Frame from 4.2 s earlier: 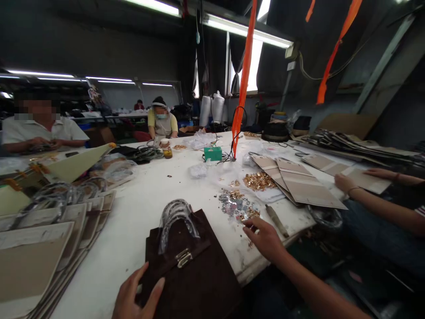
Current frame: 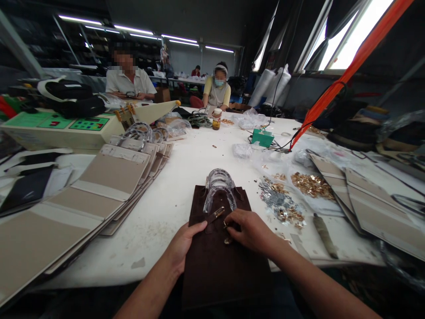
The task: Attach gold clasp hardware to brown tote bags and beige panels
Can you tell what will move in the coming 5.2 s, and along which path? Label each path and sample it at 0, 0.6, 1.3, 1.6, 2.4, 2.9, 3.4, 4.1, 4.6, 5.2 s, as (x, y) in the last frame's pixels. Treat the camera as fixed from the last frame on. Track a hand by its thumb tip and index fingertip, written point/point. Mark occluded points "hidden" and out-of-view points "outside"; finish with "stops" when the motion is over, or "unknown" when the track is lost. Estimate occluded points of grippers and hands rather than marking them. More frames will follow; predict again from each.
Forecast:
brown tote bag: (223, 246) (224, 248) (224, 248) (224, 249) (224, 249) (224, 249) (225, 244) (228, 239) (227, 236) (225, 232)
left hand: (210, 225)/(216, 220) (210, 225)/(215, 220) (210, 227)/(213, 219) (210, 226)/(213, 218) (211, 226)/(214, 220) (211, 226)/(215, 222) (216, 224)/(215, 220) (216, 224)/(205, 211) unknown
right hand: (231, 228)/(227, 227) (229, 232)/(226, 233) (227, 233)/(223, 230) (226, 232)/(222, 232) (225, 231)/(227, 234) (225, 232)/(226, 235) (228, 231)/(229, 233) (238, 232)/(232, 219) (290, 198)/(286, 196) (287, 193)/(283, 193)

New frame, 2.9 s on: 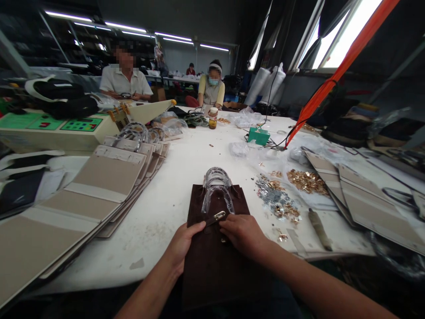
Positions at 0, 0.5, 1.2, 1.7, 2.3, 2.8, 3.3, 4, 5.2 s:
brown tote bag: (222, 246) (223, 241) (226, 236) (225, 233) (223, 230) (228, 243) (227, 252) (220, 250) (219, 251)
small gold strap loop: hidden hidden hidden hidden hidden (246, 207) (199, 251) (216, 244) (207, 222)
left hand: (209, 224)/(213, 220) (214, 223)/(213, 219) (214, 222)/(203, 210) unknown
right hand: (223, 229)/(224, 233) (226, 229)/(227, 230) (235, 229)/(229, 216) (286, 195)/(282, 192) (283, 190)/(279, 190) (250, 208)/(246, 207) (202, 252)/(200, 240) (219, 245)/(216, 247) (208, 225)/(211, 233)

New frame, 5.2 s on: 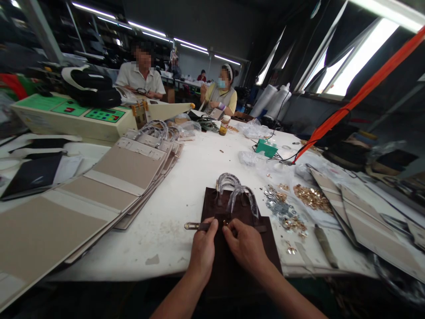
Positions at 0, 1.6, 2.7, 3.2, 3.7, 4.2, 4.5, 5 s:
brown tote bag: (238, 253) (231, 218) (237, 242) (239, 237) (235, 241) (241, 243) stops
small gold strap loop: (225, 223) (208, 197) stops
small gold strap loop: hidden (285, 194) (248, 213) (249, 199) (251, 201) (261, 207) stops
left hand: (216, 219)/(219, 218) (211, 193)/(212, 197) (244, 206)/(242, 207) (252, 192)/(247, 201) (246, 200)/(237, 199) (249, 199)/(245, 201) (254, 201)/(249, 203) (259, 201)/(256, 202)
right hand: (225, 227)/(228, 235) (287, 196)/(284, 195) (251, 222)/(247, 216) (252, 203)/(247, 197) (254, 205)/(251, 200) (262, 209)/(258, 205) (261, 210)/(256, 205) (262, 209)/(263, 202)

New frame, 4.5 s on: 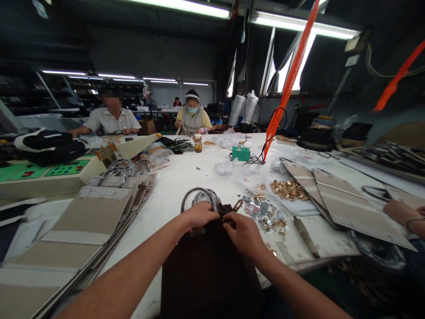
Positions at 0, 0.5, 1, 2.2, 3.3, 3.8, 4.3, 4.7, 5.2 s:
brown tote bag: (209, 269) (208, 268) (208, 270) (163, 268) hidden hidden hidden hidden hidden
brown tote bag: hidden hidden hidden hidden (212, 252) (212, 252) (212, 252) (212, 252) (209, 267)
small gold strap loop: (223, 222) (224, 220) (224, 221) (194, 201) hidden hidden hidden hidden hidden
gold twist clasp: hidden hidden hidden hidden hidden hidden hidden (285, 227) (211, 235)
left hand: (217, 218)/(213, 222) (219, 217)/(220, 218) (223, 221)/(221, 219) outside/(93, 269) (160, 310)/(181, 290) unknown
right hand: (226, 224)/(222, 220) (225, 224)/(225, 216) (225, 224)/(226, 210) (214, 210)/(215, 201) (203, 236)/(202, 237) (207, 232)/(203, 230) (287, 237)/(284, 233) (285, 231)/(282, 226) (210, 237)/(209, 234)

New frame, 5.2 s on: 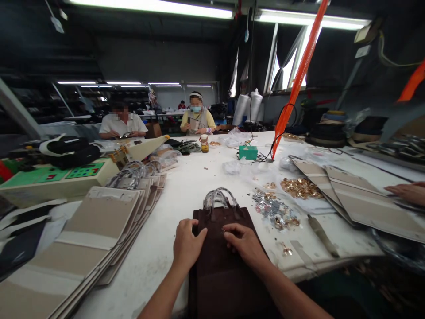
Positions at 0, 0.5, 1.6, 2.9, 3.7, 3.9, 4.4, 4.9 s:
brown tote bag: (224, 261) (229, 258) (230, 255) (216, 234) (232, 261) (232, 262) (232, 260) (229, 258)
gold twist clasp: (224, 230) (231, 227) (226, 214) hidden (227, 219) (228, 219) stops
left hand: (205, 227)/(199, 223) (217, 218)/(220, 216) (211, 220)/(216, 217) (207, 226)/(212, 227) (213, 222)/(216, 217) stops
right hand: (224, 232)/(222, 230) (233, 227)/(230, 224) (227, 215)/(221, 213) (226, 228)/(218, 228) (228, 222)/(225, 222) (230, 222)/(227, 220) stops

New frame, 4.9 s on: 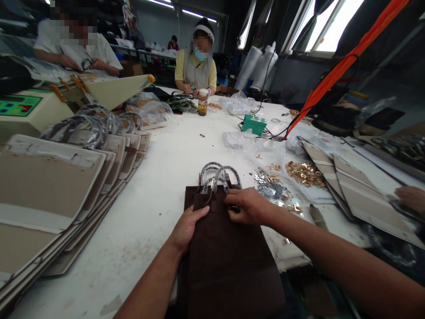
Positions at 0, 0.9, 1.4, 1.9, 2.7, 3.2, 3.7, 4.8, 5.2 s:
brown tote bag: (229, 253) (229, 250) (230, 249) (228, 231) (234, 233) (236, 249) (230, 251) (225, 262) (224, 262)
small gold strap loop: hidden hidden hidden hidden hidden (268, 181) (251, 204) (218, 245) (215, 249)
left hand: (212, 209)/(215, 201) (212, 206)/(213, 202) (213, 206)/(213, 201) (209, 201)/(195, 184) (212, 205)/(203, 208) (199, 208)/(207, 207) (190, 208)/(194, 208) (182, 215)/(189, 209) (180, 216)/(188, 208)
right hand: (233, 210)/(231, 211) (228, 207)/(224, 208) (229, 206)/(228, 210) (249, 202)/(245, 194) (271, 180)/(271, 182) (269, 183)/(267, 185) (257, 210)/(255, 212) (229, 249)/(217, 247) (221, 251)/(212, 249)

